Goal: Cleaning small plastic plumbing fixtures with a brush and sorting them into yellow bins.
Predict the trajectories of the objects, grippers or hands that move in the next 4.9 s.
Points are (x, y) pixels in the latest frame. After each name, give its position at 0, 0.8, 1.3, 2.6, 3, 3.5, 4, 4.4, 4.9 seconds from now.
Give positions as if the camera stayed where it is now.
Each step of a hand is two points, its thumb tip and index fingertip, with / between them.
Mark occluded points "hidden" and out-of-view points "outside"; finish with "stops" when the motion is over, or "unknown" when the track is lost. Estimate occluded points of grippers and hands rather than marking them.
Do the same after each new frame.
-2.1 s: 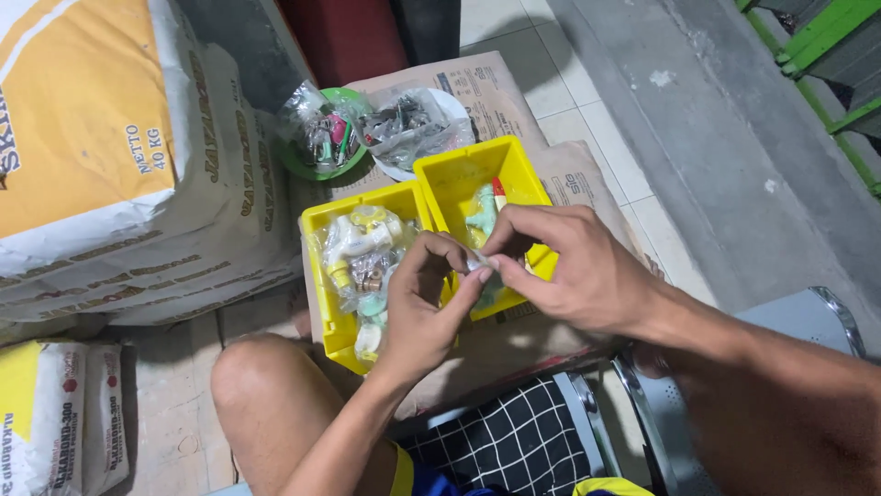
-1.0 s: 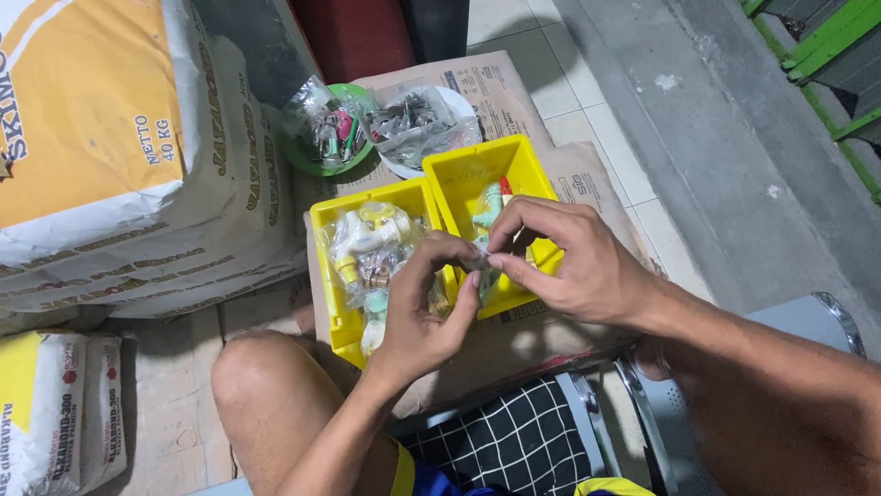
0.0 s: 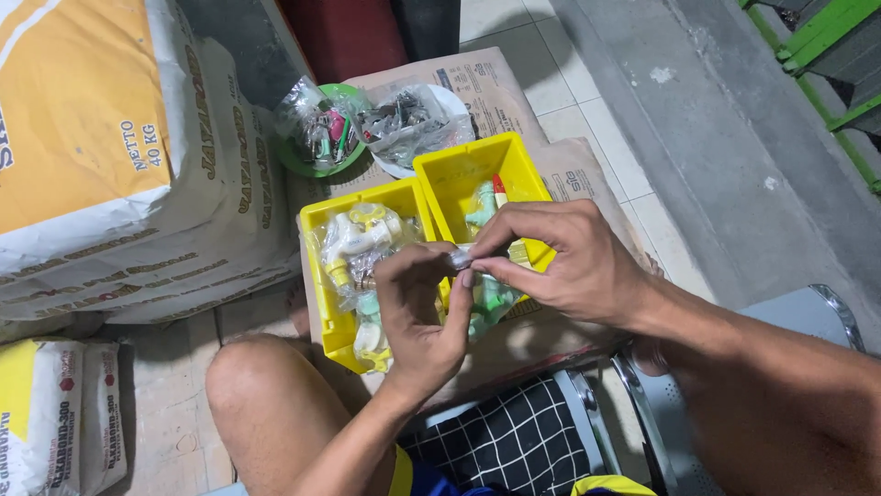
mint green faucet in clear bag: (487, 298) (473, 309) (516, 251) (454, 257) (467, 292) (448, 277) (436, 298) (455, 283) (449, 297)
left hand: (466, 275)/(436, 251) (446, 254)/(458, 253) (464, 272)/(478, 286) (463, 270)/(463, 265) (489, 298)/(484, 249) (422, 240)/(442, 223) (463, 278)/(483, 279) (481, 277)/(480, 262) (470, 270)/(482, 268)
right hand: (486, 269)/(475, 260) (484, 298)/(455, 273) (495, 263)/(482, 243) (484, 283)/(474, 256) (511, 260)/(495, 241) (487, 258)/(479, 251) (495, 277)/(460, 272) (503, 246)/(493, 259) (502, 245)/(491, 241)

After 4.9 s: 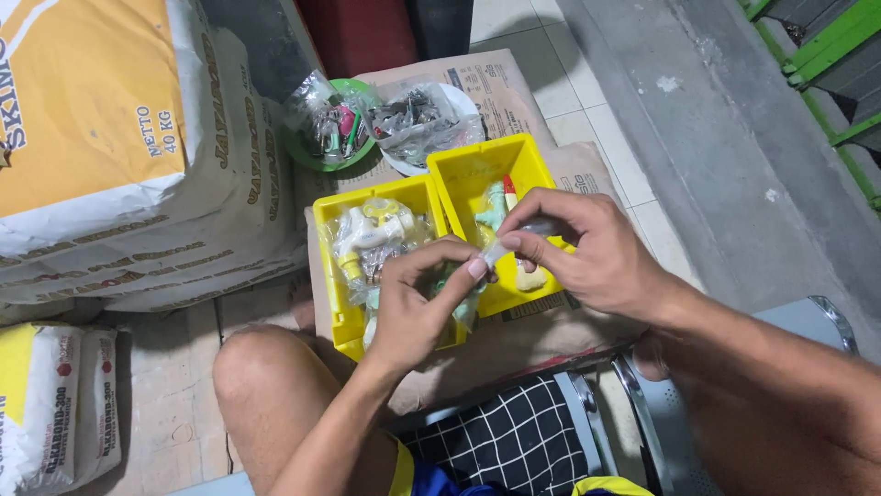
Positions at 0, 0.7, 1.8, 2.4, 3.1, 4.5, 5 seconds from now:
mint green faucet in clear bag: (458, 293) (462, 284) (478, 286) (477, 282) (490, 286) (496, 308) (488, 304)
left hand: (481, 267)/(492, 265) (470, 253)/(477, 242) (474, 267)/(454, 256) (470, 259)/(451, 227) (484, 275)/(470, 238) (484, 289)/(470, 289) (482, 280)/(481, 270)
right hand: (513, 242)/(502, 239) (495, 253)/(485, 245) (486, 268)/(478, 253) (501, 258)/(485, 255) (501, 272)/(481, 245) (496, 275)/(493, 263) (501, 274)/(486, 270)

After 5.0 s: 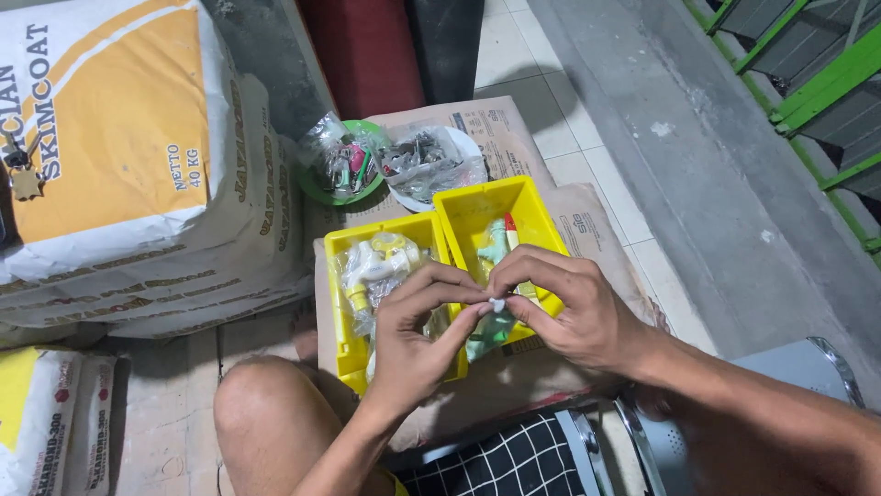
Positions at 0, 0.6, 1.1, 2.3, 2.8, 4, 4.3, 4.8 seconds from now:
mint green faucet in clear bag: (491, 329) (500, 334) (484, 331) (506, 304) (519, 249) (491, 257) (485, 254) (492, 253)
left hand: (486, 306)/(486, 297) (489, 305)/(490, 295) (484, 313)/(487, 307) (449, 273)/(458, 269) (346, 253)/(341, 238) (368, 279)/(356, 253) stops
right hand: (504, 301)/(491, 297) (507, 303)/(494, 299) (503, 309)/(490, 306) (502, 296)/(485, 280) (536, 257)/(518, 229) (489, 270)/(464, 234) (502, 261)/(472, 249) (524, 254)/(492, 261)

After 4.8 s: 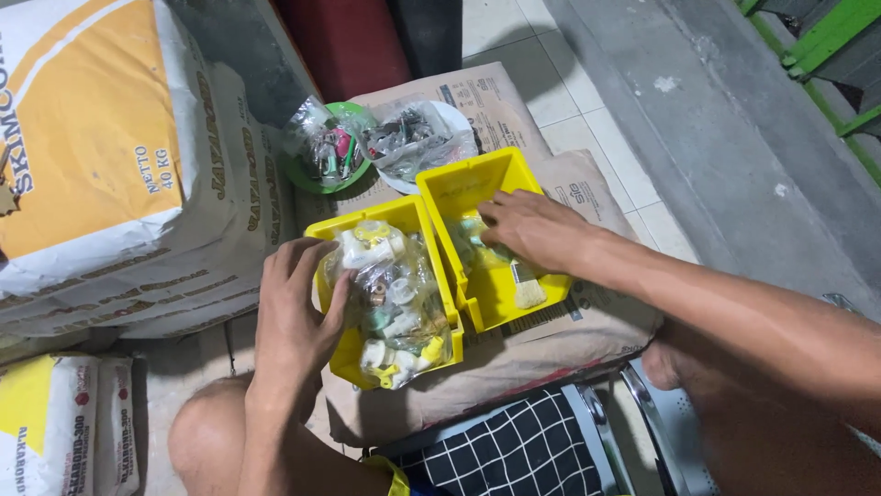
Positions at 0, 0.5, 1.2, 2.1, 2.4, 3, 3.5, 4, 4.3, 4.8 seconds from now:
white plastic faucet: (368, 248) (368, 248) (440, 298) (437, 297) (463, 325) (470, 319) (478, 317) (468, 305) (462, 310) (490, 328)
clear plastic wrapper bag: (373, 245) (373, 245) (447, 294) (444, 294) (466, 334) (470, 323) (480, 313) (478, 299) (477, 296) (485, 324)
yellow faucet nozzle: hidden hidden (396, 334) (435, 375) (449, 390) (452, 370) hidden hidden hidden (461, 391)
small yellow faucet handle: hidden hidden (462, 277) (442, 285) (453, 317) (458, 308) (482, 300) (462, 289) (456, 290) hidden
left hand: (353, 273)/(337, 246) (364, 295)/(346, 253) (436, 336)/(408, 296) (439, 323)/(425, 279) (471, 349)/(476, 299) (473, 337)/(474, 298) (476, 336)/(479, 293) (460, 331)/(460, 289) (455, 334)/(458, 289) (475, 319)/(489, 310)
right hand: (518, 232)/(486, 242) (545, 253)/(504, 257) (511, 315)/(489, 282) (516, 304)/(491, 277) (509, 309)/(494, 307) (503, 305)/(501, 292) (528, 294)/(505, 285) (528, 277)/(500, 262) (534, 268)/(502, 258) (511, 298)/(483, 251)

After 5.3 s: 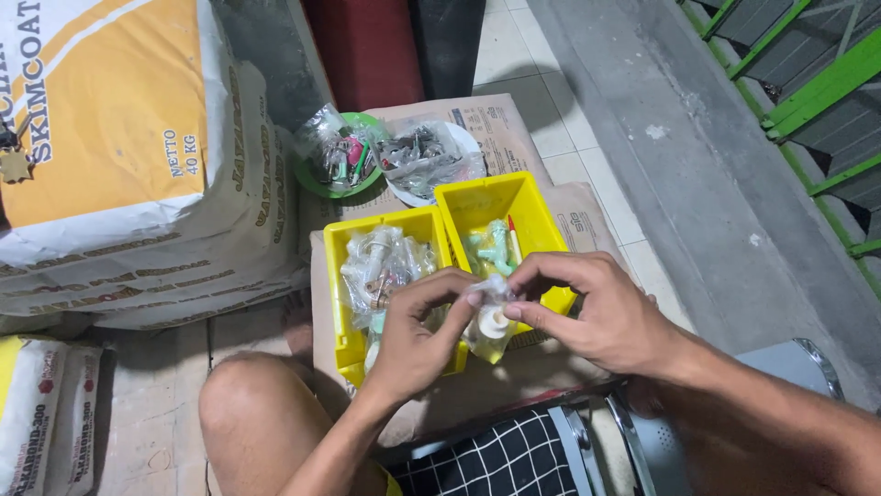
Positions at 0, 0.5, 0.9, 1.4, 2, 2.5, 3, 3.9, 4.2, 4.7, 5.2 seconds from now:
white plastic faucet: (493, 321) (494, 333) (496, 328) (530, 358) (535, 380) (533, 387) (487, 284) (482, 283) (523, 284) (552, 260) (563, 256)
clear plastic wrapper bag: (491, 311) (486, 319) (493, 317) (529, 347) (542, 368) (545, 370) (530, 260) (480, 286) (520, 261) (539, 230) (602, 226)
yellow faucet nozzle: (490, 353) (500, 356) (508, 359) (525, 388) (546, 422) (539, 428) (472, 335) hidden hidden hidden hidden
small yellow faucet handle: hidden hidden hidden hidden hidden (522, 387) hidden hidden hidden hidden (500, 280)
left hand: (474, 296)/(489, 304) (458, 313)/(458, 312) (468, 308)/(470, 306) (506, 340)/(503, 330) (543, 410)/(544, 372) (545, 415)/(549, 381) (475, 324)/(457, 278) (458, 266)/(463, 258) (544, 240)/(542, 234) (583, 187)/(581, 187) (624, 196)/(628, 191)
right hand: (518, 315)/(503, 293) (512, 327)/(513, 321) (523, 320)/(522, 310) (545, 333)/(531, 327) (563, 352)/(550, 353) (572, 358)/(557, 337) (598, 232)/(592, 216) (528, 250)/(490, 270) (545, 247)/(505, 260) (567, 237)/(515, 248) (580, 231)/(523, 239)

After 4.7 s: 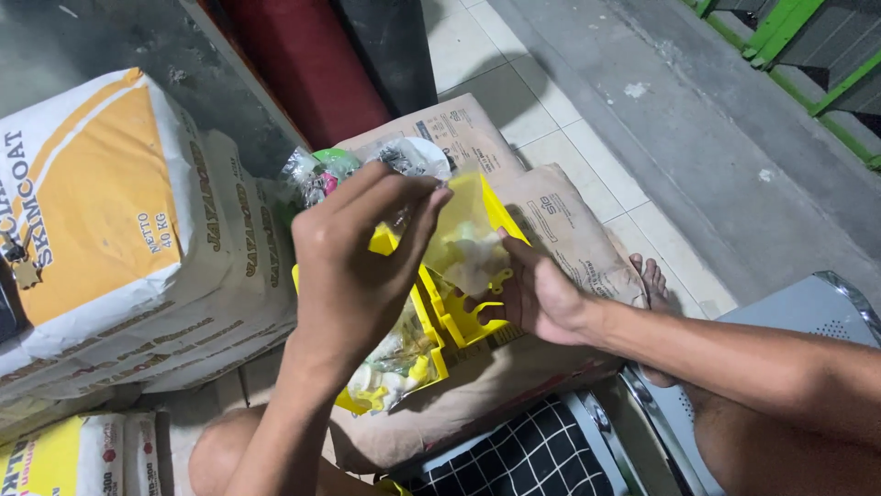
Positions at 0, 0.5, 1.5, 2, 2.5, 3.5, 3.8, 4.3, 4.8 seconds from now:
white plastic faucet: (472, 262) (475, 256) (501, 222) (474, 228) (451, 274) (453, 270) (460, 261) (477, 248) (437, 272)
clear plastic wrapper bag: (461, 234) (478, 226) (390, 240) (420, 236) stops
yellow faucet nozzle: hidden hidden (473, 214) (442, 240) (417, 297) (418, 297) (426, 294) hidden hidden
left hand: (444, 197)/(441, 197) (475, 198)/(473, 194) (313, 277)/(315, 262) (365, 278)/(347, 249) (422, 308)/(431, 288) (406, 293)/(441, 277) (397, 285)/(406, 253) (433, 297)/(432, 265) (412, 293)/(412, 267)
right hand: (502, 233)/(461, 253) (506, 226)/(464, 243) (502, 213)/(480, 225) (476, 238)/(473, 264) (443, 289)/(450, 294) (450, 286)/(452, 287) (455, 274)/(457, 272) (476, 261)/(469, 249) (465, 257)/(453, 259)

